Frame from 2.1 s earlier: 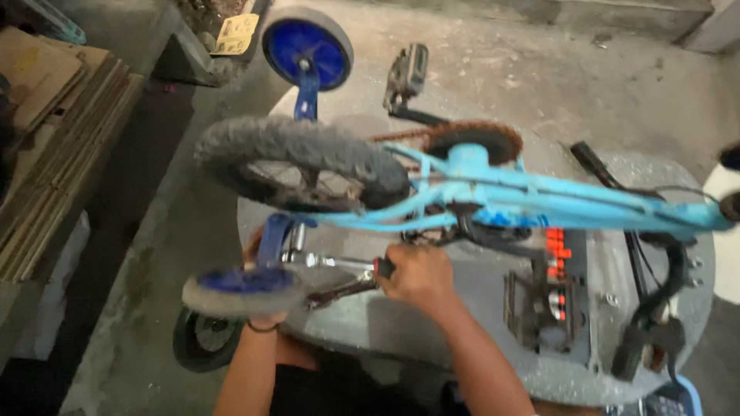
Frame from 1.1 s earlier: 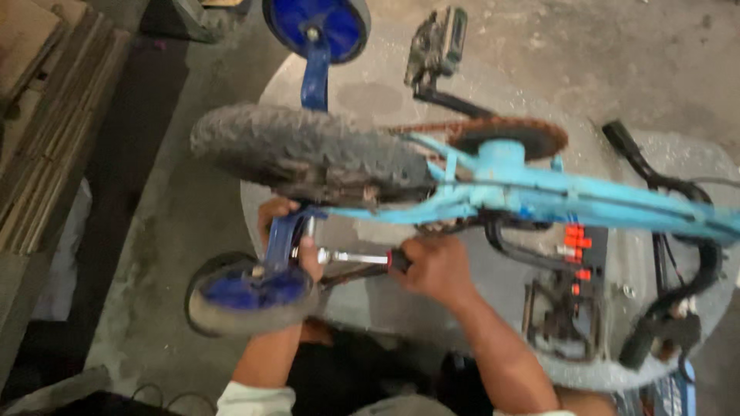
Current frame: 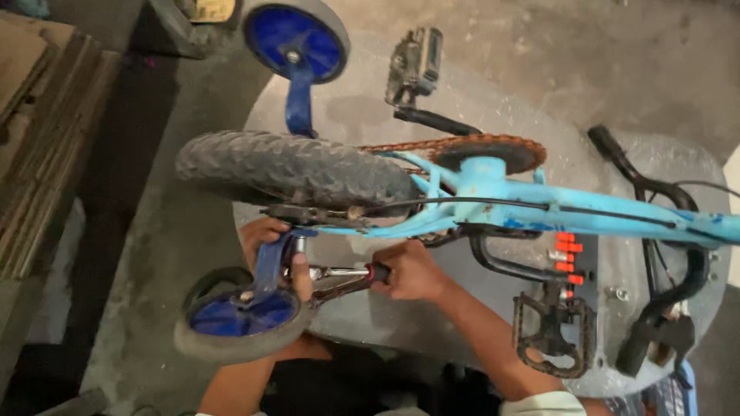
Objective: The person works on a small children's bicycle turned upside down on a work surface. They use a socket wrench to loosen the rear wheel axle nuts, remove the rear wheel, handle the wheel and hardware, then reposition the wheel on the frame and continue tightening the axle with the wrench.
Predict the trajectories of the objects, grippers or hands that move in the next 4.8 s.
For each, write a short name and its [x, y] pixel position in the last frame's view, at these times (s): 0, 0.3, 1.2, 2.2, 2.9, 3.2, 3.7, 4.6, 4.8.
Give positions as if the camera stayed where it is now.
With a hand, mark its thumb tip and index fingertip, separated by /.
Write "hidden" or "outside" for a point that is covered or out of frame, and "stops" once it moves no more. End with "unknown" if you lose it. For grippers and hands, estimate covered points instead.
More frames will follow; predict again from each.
ratchet socket wrench with red and black handle: [358, 272] [367, 276] [374, 270] [385, 293] [381, 268] [377, 265] stops
light blue children's bicycle with training wheels: [486, 201] [491, 203] [496, 203] [483, 217] [485, 202] [479, 192] [476, 192] [480, 192] [482, 192]
left hand: [300, 249]/[273, 235] [307, 252]/[281, 238] [310, 250]/[287, 232] [324, 266]/[305, 252] [319, 236]/[304, 219] [313, 233]/[303, 216] [306, 234]/[292, 211] stops
right hand: [377, 284]/[376, 268] [385, 287]/[386, 272] [391, 284]/[398, 273] [400, 296]/[397, 284] [391, 280]/[392, 262] [397, 280]/[400, 260] [387, 280]/[386, 249] [383, 278]/[393, 261] [385, 281]/[396, 264]

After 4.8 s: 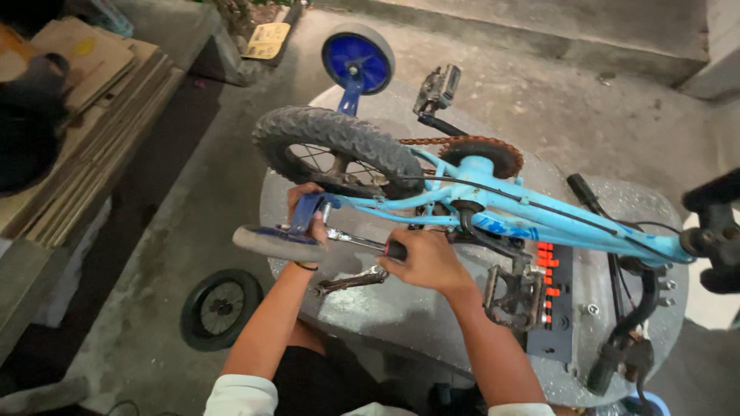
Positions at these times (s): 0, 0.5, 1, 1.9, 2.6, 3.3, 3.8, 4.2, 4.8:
ratchet socket wrench with red and black handle: [375, 245] [373, 249] [369, 243] [364, 235] [367, 230] [360, 275] [368, 276] [369, 287] [362, 286]
light blue children's bicycle with training wheels: [474, 190] [474, 194] [471, 182] [467, 180] [458, 178] [456, 246] [453, 247] stops
left hand: [319, 213]/[311, 189] [319, 215]/[306, 193] [319, 208]/[303, 183] [312, 205]/[299, 178] [262, 199]/[312, 198] [287, 260]/[306, 265] [315, 253]/[330, 256] [316, 240]/[332, 246] [308, 243]/[324, 251]
right hand: [382, 263]/[394, 249] [384, 263]/[398, 253] [383, 262]/[387, 254] [378, 247]/[378, 227] [383, 245]/[393, 224] [390, 292]/[397, 284] [389, 278]/[402, 275] [389, 290]/[399, 283] [378, 288]/[389, 285]

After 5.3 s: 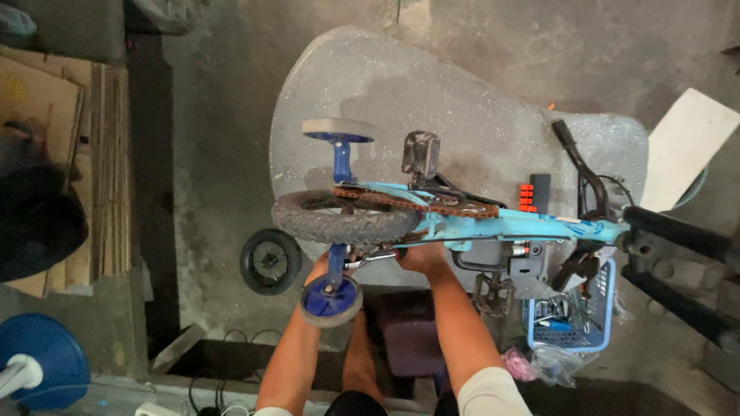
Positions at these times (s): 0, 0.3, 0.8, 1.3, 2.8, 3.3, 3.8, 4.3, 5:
ratchet socket wrench with red and black handle: [387, 255] [392, 260] stops
left hand: [345, 255]/[356, 251] [347, 253]/[359, 249] [353, 260]/[365, 254] [350, 260]/[362, 254] [348, 251]/[362, 241] [340, 246]/[359, 238] [344, 242]/[358, 238] [342, 238]/[360, 233] [313, 249]/[334, 239]
right hand: [397, 250]/[404, 246] [406, 259]/[414, 255] [405, 268]/[418, 266] [408, 267]/[417, 260] [406, 266]/[419, 263] [406, 279]/[413, 271] [407, 279]/[411, 274] [408, 274]/[411, 269] [405, 269]/[411, 260]

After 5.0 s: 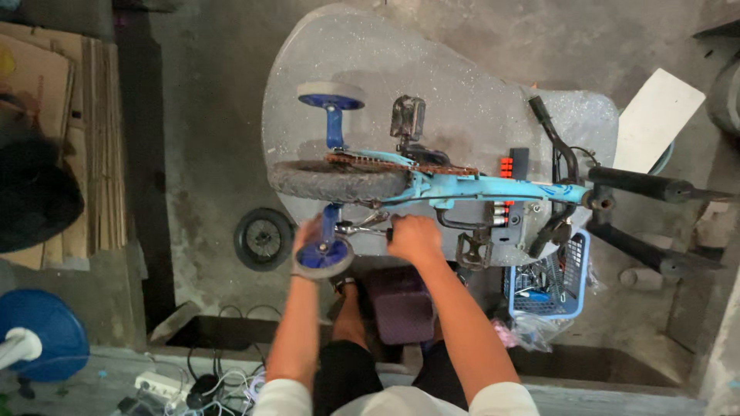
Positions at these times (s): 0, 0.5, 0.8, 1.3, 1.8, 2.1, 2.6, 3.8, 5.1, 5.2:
left hand: [305, 218]/[325, 209] [383, 236]/[382, 225] [399, 232]/[392, 220] [382, 250]/[383, 237] [307, 191]/[310, 165] [305, 195]/[306, 172] [310, 197]/[309, 172] [298, 200]/[264, 167] [317, 218]/[336, 218] [317, 217]/[337, 215]
right hand: [393, 236]/[399, 228] [390, 244]/[387, 227] [394, 236]/[401, 228] [392, 240]/[405, 234] [401, 234]/[405, 231] [401, 235]/[404, 231] [401, 234]/[403, 232] [401, 232]/[403, 228] [346, 234]/[366, 230] [347, 235]/[366, 230]

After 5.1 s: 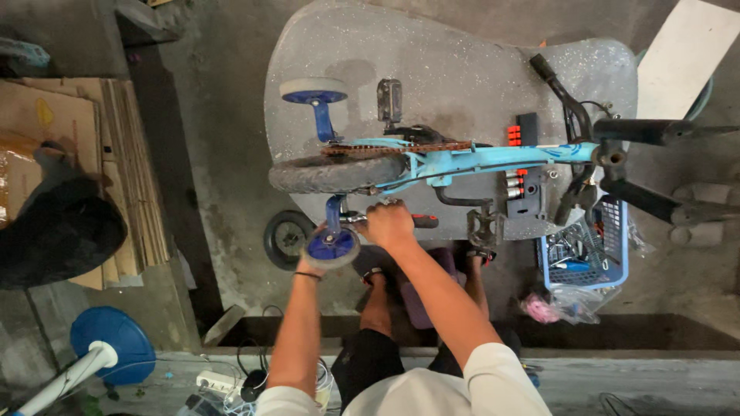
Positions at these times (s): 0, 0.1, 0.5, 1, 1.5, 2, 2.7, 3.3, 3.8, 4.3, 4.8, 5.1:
ratchet socket wrench with red and black handle: [391, 220] [391, 219] [389, 218] [386, 234] [428, 307] [334, 299] [280, 268] [298, 280] [301, 286] [303, 282] [308, 277] [310, 274]
black bicycle pedal on crank: [486, 228] [486, 228] [486, 228] [486, 228] [486, 228] [486, 228] [486, 228] [486, 228] [466, 219] [394, 227] [472, 245] [450, 214]
left hand: [325, 215]/[344, 213] [325, 215]/[344, 210] [325, 217]/[337, 203] [358, 231]/[367, 219] [419, 322]/[412, 289] [354, 291]/[347, 298] [301, 246]/[293, 249] [314, 247]/[311, 250] [312, 247]/[311, 256] [310, 243]/[308, 251] [307, 235]/[306, 241] [306, 233]/[305, 241]
right hand: [355, 227]/[376, 220] [356, 228]/[376, 220] [362, 224]/[376, 218] [386, 234]/[388, 234] [431, 321]/[440, 322] [500, 254]/[501, 241] [497, 158]/[507, 154] [507, 128]/[498, 134] [436, 224]/[483, 198] [376, 234]/[398, 209] [445, 248]/[471, 222] [433, 216]/[454, 199]

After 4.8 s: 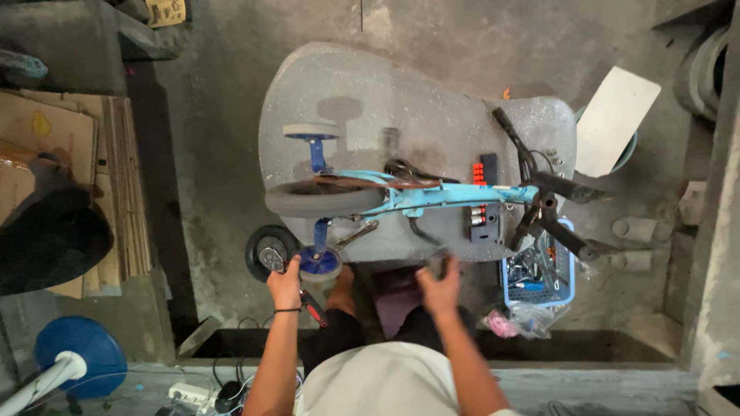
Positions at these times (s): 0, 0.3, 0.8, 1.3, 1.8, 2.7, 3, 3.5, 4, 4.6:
black bicycle pedal on crank: [438, 265] [422, 238] [442, 244] [440, 243] [449, 246] [378, 242] [442, 262] [446, 247] [424, 264] [408, 236]
left hand: [296, 251]/[294, 256] [295, 249]/[293, 256] [296, 252]/[296, 258] [295, 252]/[295, 256] [300, 258]/[294, 253] [300, 250]/[297, 244] [300, 249]/[297, 242] [296, 247]/[294, 240] [297, 251]/[296, 243] [299, 252]/[298, 244]
right hand: [417, 267]/[439, 245] [408, 238]/[426, 224] [425, 243]/[453, 228] [425, 244]/[444, 230] [432, 247]/[460, 231] [354, 243]/[371, 231] [423, 268]/[441, 249] [426, 251]/[442, 237] [407, 270]/[422, 248] [391, 234]/[416, 220]

